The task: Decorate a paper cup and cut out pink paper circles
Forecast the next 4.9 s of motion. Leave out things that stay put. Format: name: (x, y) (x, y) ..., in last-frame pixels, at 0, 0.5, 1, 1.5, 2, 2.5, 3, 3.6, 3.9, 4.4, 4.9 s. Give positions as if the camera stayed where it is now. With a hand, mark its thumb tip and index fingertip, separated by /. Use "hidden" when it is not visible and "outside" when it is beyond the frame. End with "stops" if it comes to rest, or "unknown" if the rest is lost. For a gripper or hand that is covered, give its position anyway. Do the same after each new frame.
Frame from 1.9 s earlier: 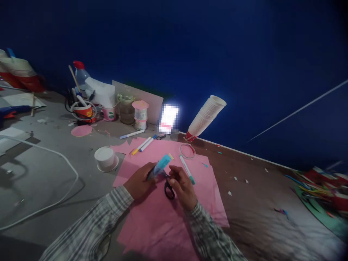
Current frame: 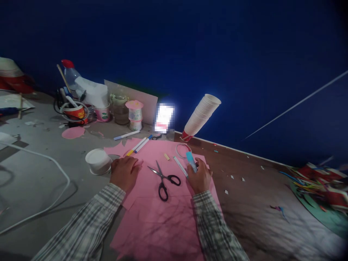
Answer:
pink paper sheet with cut edge: (132, 185) (132, 181) (117, 166) (133, 232) stops
left hand: (138, 163)/(138, 162) (132, 157)/(132, 152) (102, 149)/(107, 148) (136, 197)/(148, 198) (149, 183)/(145, 166) (144, 173)/(143, 167) (142, 175)/(143, 172) (140, 174)/(144, 172) (142, 171)/(142, 169) (141, 175)/(142, 176) (142, 174)/(141, 177)
right hand: (190, 164)/(195, 158) (190, 166)/(193, 160) (192, 165)/(193, 161) (191, 164)/(193, 160) (193, 164)/(196, 160) (194, 167)/(197, 161) (193, 167)/(195, 161) (184, 168)/(186, 162) (170, 178)/(172, 172) (159, 183)/(162, 177) (160, 183)/(161, 174)

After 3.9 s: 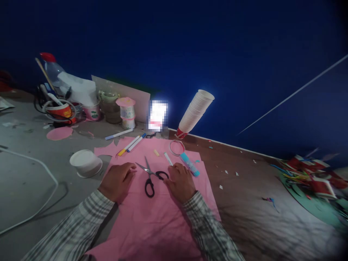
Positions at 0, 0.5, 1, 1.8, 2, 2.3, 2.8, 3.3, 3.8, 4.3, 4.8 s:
black-handled scissors: (151, 174) (149, 174) (152, 173) (186, 174) (168, 183) (166, 185) (166, 183) (165, 179) stops
white marker with teal trim: (169, 160) (169, 160) (169, 160) (169, 160) (169, 160) (169, 160) (169, 160) (169, 160) (169, 160) (170, 155) (172, 149)
teal marker cap: (181, 176) (181, 176) (181, 176) (181, 176) (181, 176) (181, 176) (181, 176) (181, 176) (181, 176) (170, 163) hidden
large pink paper sheet: (152, 182) (152, 182) (152, 182) (161, 190) (161, 192) (158, 194) (153, 183) (155, 181) (153, 178) (150, 178) (150, 178)
left hand: (135, 171)/(136, 169) (134, 176)/(136, 176) (136, 174)/(135, 177) (151, 222)/(156, 209) (149, 231)/(162, 203) (147, 217)/(158, 190) (140, 182)/(145, 171) (149, 191)/(149, 171) (145, 185)/(148, 174) (149, 194)/(148, 173) (145, 186)/(146, 174)
right hand: (164, 177)/(167, 171) (153, 182)/(157, 176) (155, 182)/(156, 173) (188, 178)/(184, 168) (175, 193)/(168, 180) (172, 194)/(167, 186) (171, 191)/(168, 184) (169, 186)/(167, 181) (169, 187)/(167, 180) (168, 165)/(171, 156) (173, 161)/(173, 152)

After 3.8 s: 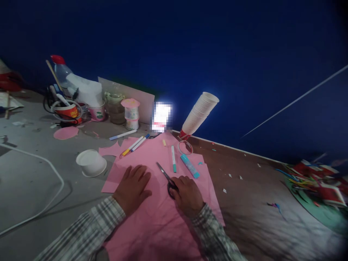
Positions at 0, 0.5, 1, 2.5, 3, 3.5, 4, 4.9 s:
white marker with teal trim: (173, 159) (174, 157) (176, 151) (165, 161) stops
left hand: (148, 187)/(151, 175) (152, 196)/(151, 175) (148, 187)/(150, 175) (142, 174)/(145, 171) (142, 171)/(144, 171) (135, 165)/(138, 165) (131, 163)/(134, 162) (131, 162)/(134, 161)
right hand: (172, 189)/(171, 182) (172, 166)/(174, 158) (176, 163)/(176, 154) (168, 167)/(166, 163) stops

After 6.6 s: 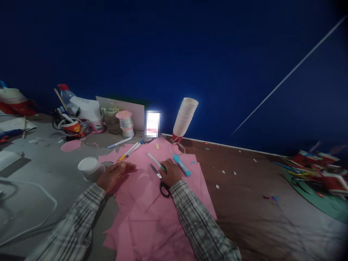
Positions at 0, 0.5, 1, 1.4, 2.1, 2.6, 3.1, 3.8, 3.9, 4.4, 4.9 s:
white marker with teal trim: (156, 162) (156, 162) (156, 161) (155, 162) (148, 165) (132, 174) (130, 174) (129, 174) (130, 174) (116, 165) (138, 184)
teal marker cap: (163, 168) (163, 168) (163, 168) (162, 168) (151, 177) (140, 186) (136, 189) (136, 187) (136, 187) (132, 205) (156, 167)
left hand: (126, 163)/(131, 164) (126, 163)/(131, 164) (126, 163)/(131, 164) (128, 164)/(132, 165) (131, 171)/(136, 163) (130, 167)/(130, 167) (133, 176)/(138, 178) (132, 175)/(134, 178) (132, 175)/(135, 178) (117, 160)/(119, 166) (140, 182)/(150, 183)
right hand: (161, 168)/(159, 165) (161, 168)/(159, 165) (161, 169)/(159, 166) (160, 169)/(159, 165) (150, 176)/(149, 177) (138, 187)/(140, 190) (137, 186)/(135, 194) (137, 188)/(141, 199) (137, 187)/(141, 199) (132, 208)/(127, 218) (153, 169)/(155, 165)

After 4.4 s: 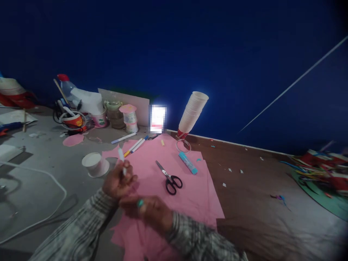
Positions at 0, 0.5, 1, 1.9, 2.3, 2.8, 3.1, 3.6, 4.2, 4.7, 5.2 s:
white marker with teal trim: (122, 161) (145, 181) (145, 184) stops
teal marker cap: (141, 204) (164, 164) (165, 167) (161, 171) (161, 172) (162, 171) (162, 171) (164, 173) (163, 168) stops
left hand: (124, 156)/(126, 161) (148, 179)/(157, 181) (147, 179)/(157, 185) (139, 176)/(150, 182) (142, 177)/(151, 185) (142, 180)/(150, 186) (143, 179)/(152, 186) (143, 178)/(152, 186) stops
right hand: (142, 207)/(137, 217) (162, 166)/(163, 162) (161, 169)/(162, 167) (158, 173)/(159, 170) (158, 174)/(158, 171) (158, 174)/(158, 170) (158, 173)/(158, 170) (160, 175)/(159, 172) (159, 171)/(159, 168) stops

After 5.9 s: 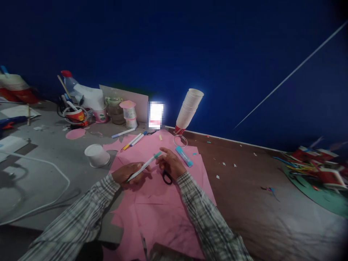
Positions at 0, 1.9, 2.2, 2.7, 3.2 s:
white marker with teal trim: (142, 168) hidden (153, 172) (154, 171) (180, 149)
teal marker cap: (158, 155) hidden (152, 190) (153, 190) (175, 160)
left hand: (142, 164)/(150, 171) (141, 171)/(145, 163) (122, 158)/(125, 147) (131, 153)/(134, 147) (141, 171)/(144, 162)

